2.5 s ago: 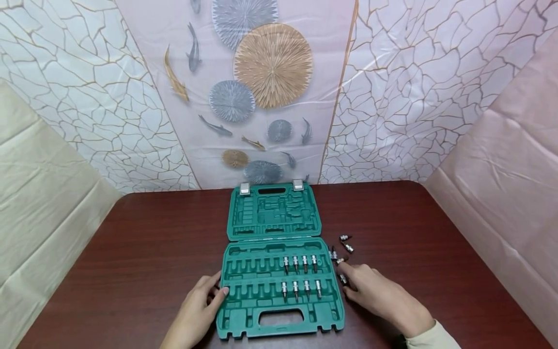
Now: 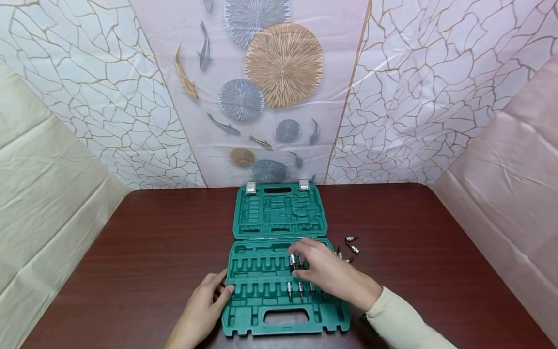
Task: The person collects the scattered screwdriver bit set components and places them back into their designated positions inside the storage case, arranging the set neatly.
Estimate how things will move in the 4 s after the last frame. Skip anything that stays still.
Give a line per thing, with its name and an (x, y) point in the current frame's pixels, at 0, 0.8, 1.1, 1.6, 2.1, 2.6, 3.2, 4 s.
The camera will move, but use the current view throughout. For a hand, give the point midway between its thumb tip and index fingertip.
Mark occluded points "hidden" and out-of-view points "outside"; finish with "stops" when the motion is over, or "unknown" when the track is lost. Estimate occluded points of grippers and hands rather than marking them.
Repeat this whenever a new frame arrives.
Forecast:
right hand: (295, 263) (286, 266) (285, 264) (284, 264) (284, 266) (305, 254) (349, 256) (353, 268)

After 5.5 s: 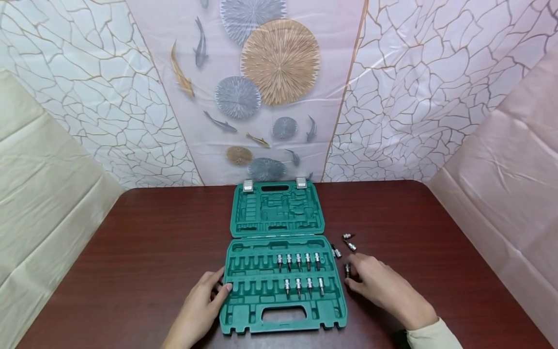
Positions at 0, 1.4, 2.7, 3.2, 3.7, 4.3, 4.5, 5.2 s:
chrome socket with black bit: (347, 269) (310, 271) (277, 285) stops
right hand: (351, 275) (313, 273) (279, 287) (277, 289) (278, 288) (278, 285) (280, 285) (321, 251)

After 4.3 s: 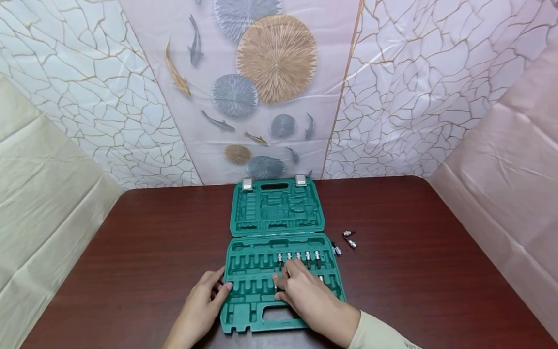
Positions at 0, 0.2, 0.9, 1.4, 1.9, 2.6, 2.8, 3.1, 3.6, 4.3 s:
chrome socket with black bit: (337, 249) (337, 249) (337, 249) (337, 249) (338, 251) (343, 258) (343, 260) (346, 264) (348, 272) (349, 273)
right hand: (278, 284) (280, 284) (321, 250) (342, 247) (341, 248) (348, 259) (349, 262) (348, 265) (347, 275) (351, 276)

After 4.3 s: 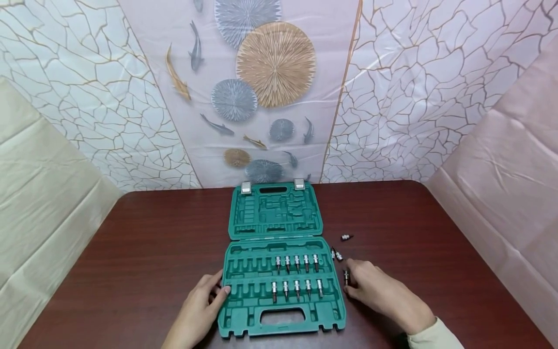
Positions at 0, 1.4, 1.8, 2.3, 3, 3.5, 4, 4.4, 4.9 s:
chrome socket with black bit: (346, 276) (295, 262) (278, 263) (273, 262) stops
right hand: (348, 280) (297, 264) (280, 264) (273, 265) (272, 266) (271, 269) (275, 267) (278, 263) (323, 254)

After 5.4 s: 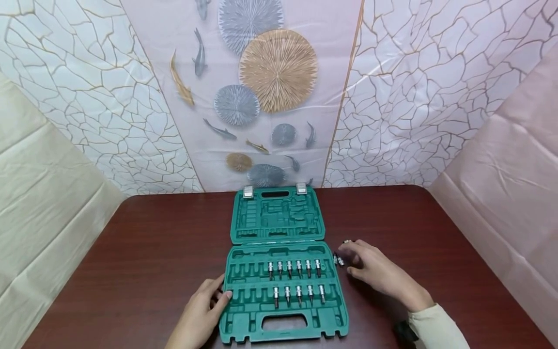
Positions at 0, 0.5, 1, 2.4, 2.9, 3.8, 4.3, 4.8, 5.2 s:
chrome socket with black bit: (340, 261) (342, 261) (347, 264) (343, 264) (321, 270) (276, 287) (265, 293) stops
right hand: (346, 259) (349, 261) (350, 264) (344, 265) (323, 272) (279, 288) (268, 294) (267, 298) (267, 300)

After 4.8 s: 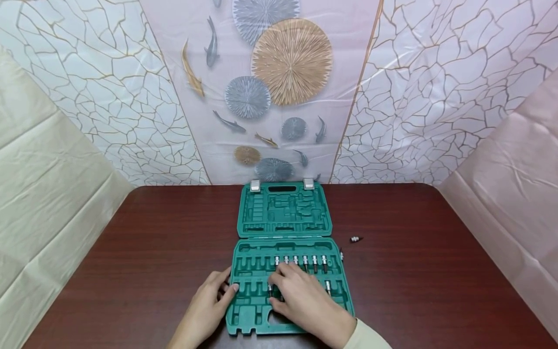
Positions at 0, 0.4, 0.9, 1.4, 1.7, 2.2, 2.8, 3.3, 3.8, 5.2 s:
chrome socket with black bit: (342, 255) (342, 255) (342, 255) (342, 255) (342, 255) (342, 256) (347, 262) (345, 268) (348, 271) (308, 254)
right hand: (274, 293) (274, 295) (277, 294) (315, 259) (343, 248) (345, 256) (351, 264) (349, 270) (350, 276) (310, 257)

